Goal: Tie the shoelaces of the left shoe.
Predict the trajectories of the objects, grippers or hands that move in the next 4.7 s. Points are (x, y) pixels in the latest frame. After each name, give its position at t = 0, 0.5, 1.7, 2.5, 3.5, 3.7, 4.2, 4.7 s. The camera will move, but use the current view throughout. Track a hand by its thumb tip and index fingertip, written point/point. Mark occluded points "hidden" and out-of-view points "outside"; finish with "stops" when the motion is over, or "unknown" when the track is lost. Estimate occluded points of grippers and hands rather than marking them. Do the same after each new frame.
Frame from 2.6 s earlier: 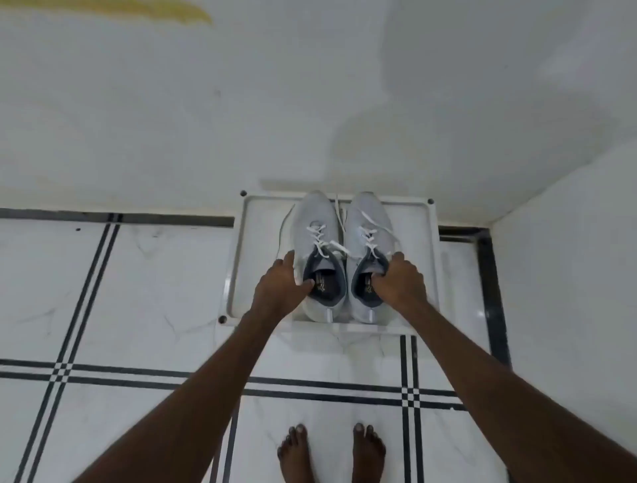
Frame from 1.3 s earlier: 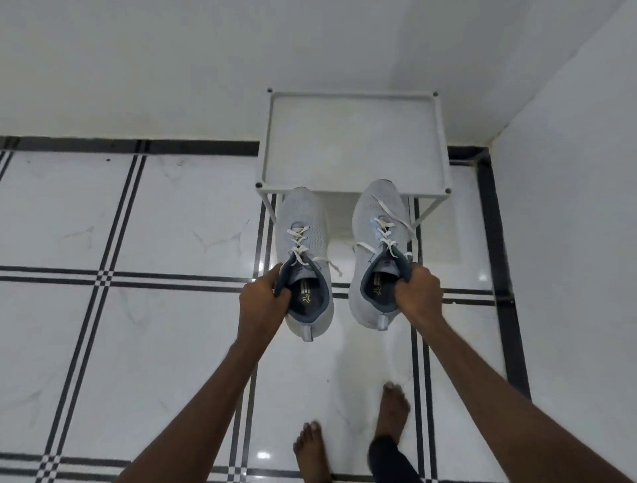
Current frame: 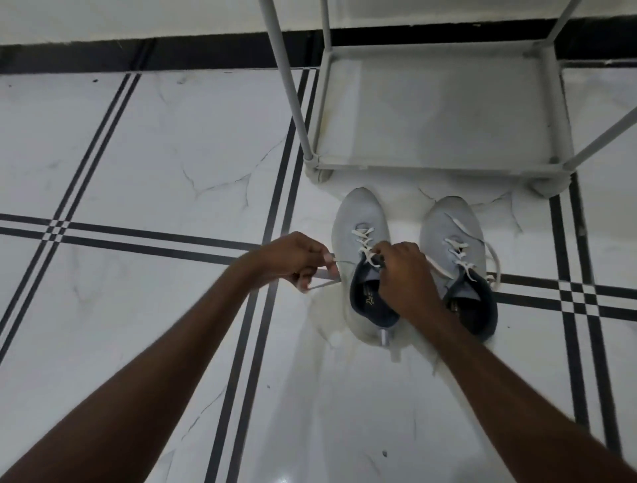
gray sneaker with white laces: (365, 262) (347, 265) (337, 276) (338, 278) (328, 273) (330, 272) (329, 273) (331, 279)
left hand: (330, 259)/(331, 275) (337, 270)/(334, 258) (313, 249)/(313, 255) (339, 248)/(337, 251) (287, 257)/(286, 259) (299, 269)/(279, 245) (321, 273)/(317, 264) (291, 292)/(294, 293)
right hand: (387, 274)/(378, 253) (359, 265)/(357, 254) (364, 262)/(354, 264) (349, 224)/(343, 232) (382, 229)/(392, 241) (379, 245)/(387, 238) (345, 266)/(342, 265) (372, 283)/(365, 283)

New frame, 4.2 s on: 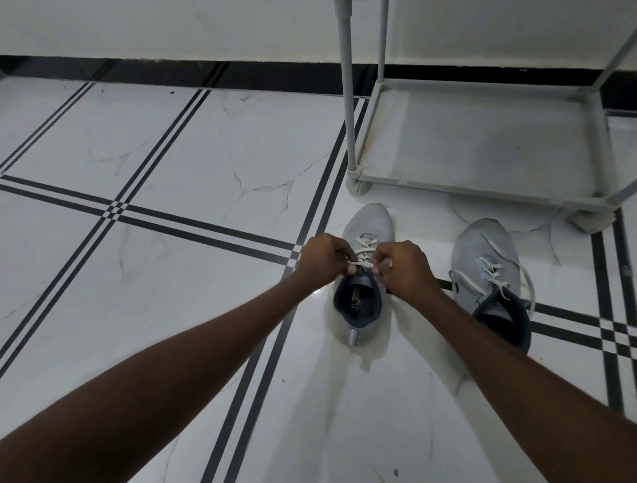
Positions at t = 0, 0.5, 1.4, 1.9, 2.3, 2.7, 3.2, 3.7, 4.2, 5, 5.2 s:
gray sneaker with white laces: (362, 273) (363, 280) (360, 280) (359, 280) (363, 282) (365, 282) (368, 286) (370, 285) (369, 286) (362, 286) (360, 287)
left hand: (354, 272)/(352, 263) (322, 288)/(326, 288) (355, 236)/(351, 243) (360, 258)/(366, 255) (368, 253)/(372, 259) (363, 264)/(361, 261) (349, 266)/(340, 268) (323, 275)/(331, 275) (308, 278)/(319, 285) (353, 279)/(347, 274) (349, 281)/(340, 278)
right hand: (379, 268)/(376, 267) (403, 291)/(396, 289) (375, 255)/(371, 253) (373, 256)/(361, 246) (369, 257)/(365, 248) (377, 261)/(376, 258) (399, 273)/(397, 277) (416, 289)/(414, 292) (414, 290)/(415, 294) (372, 281)/(370, 259) (390, 288)/(389, 287)

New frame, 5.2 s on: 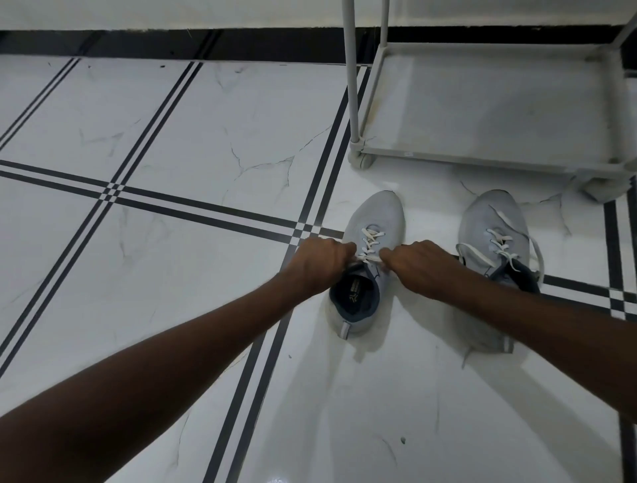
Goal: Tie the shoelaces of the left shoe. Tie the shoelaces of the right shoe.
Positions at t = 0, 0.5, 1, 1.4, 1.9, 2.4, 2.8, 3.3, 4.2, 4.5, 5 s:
gray sneaker with white laces: (365, 262) (360, 268) (381, 265) stops
gray sneaker with white laces: (497, 267) (497, 267) (509, 269) (510, 273) (503, 276) (495, 272) (487, 273) (487, 271) (498, 273) (495, 273) (489, 272)
left hand: (353, 256)/(344, 254) (350, 262)/(332, 267) (485, 267)/(496, 247) (477, 261)/(472, 264) (446, 264)/(434, 264) (458, 250)/(447, 249) (445, 246)/(418, 248) (472, 257)/(439, 260) (505, 224)/(496, 240) (492, 229)/(493, 225) (435, 239)/(436, 252)
right hand: (395, 263)/(394, 261) (392, 261)/(395, 255) (534, 274)/(530, 266) (546, 282)/(549, 291) (569, 295)/(556, 296) (544, 280)/(545, 287) (519, 284)/(516, 299) (532, 235)/(523, 236) (509, 245)/(508, 252) (502, 249)/(484, 241) (554, 249)/(552, 264)

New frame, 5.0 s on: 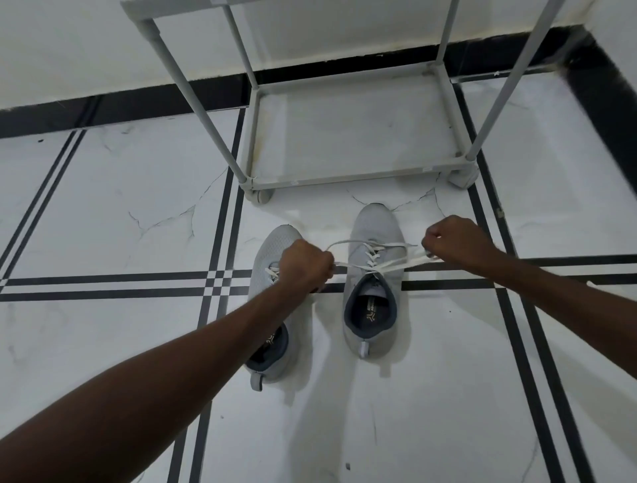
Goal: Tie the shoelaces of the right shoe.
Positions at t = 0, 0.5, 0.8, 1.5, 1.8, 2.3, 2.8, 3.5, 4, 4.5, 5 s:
left hand: (329, 258)/(333, 270) (362, 277)/(351, 270) (360, 268)/(355, 267) (332, 281)/(326, 290) (356, 248)/(359, 255) (365, 250)/(378, 240) (377, 259)/(381, 262) (373, 269)/(369, 265) (374, 267)/(375, 266) (351, 279)/(341, 285) (335, 283)/(356, 275)
right hand: (426, 242)/(429, 256) (393, 277)/(388, 269) (379, 270)/(392, 282) (418, 269)/(424, 281) (403, 257)/(396, 263) (390, 259)/(376, 247) (391, 257)/(374, 244) (390, 269)/(384, 266) (393, 271)/(382, 271) (421, 273)/(425, 275) (437, 278)/(424, 279)

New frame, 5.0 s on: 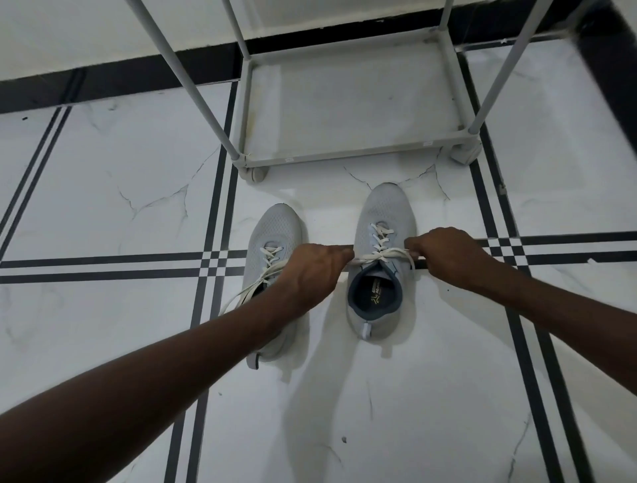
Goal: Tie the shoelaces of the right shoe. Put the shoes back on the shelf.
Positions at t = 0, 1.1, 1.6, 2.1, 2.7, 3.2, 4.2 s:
gray sneaker with white laces: (269, 280) (269, 280) (269, 280) (269, 280) (283, 286) (58, 56) outside
gray sneaker with white laces: (381, 259) (382, 268) (381, 270) (374, 267) (349, 278) (334, 139) outside
left hand: (330, 262)/(352, 254) (353, 270)/(357, 254) (352, 276)/(350, 280) (276, 284)/(236, 239) (278, 329)/(274, 320) (122, 254)/(129, 243) outside
right hand: (435, 256)/(422, 258) (398, 259)/(382, 241) (390, 263)/(398, 259) (378, 292)/(404, 277) (367, 310)/(376, 301) (391, 184)/(412, 198) outside

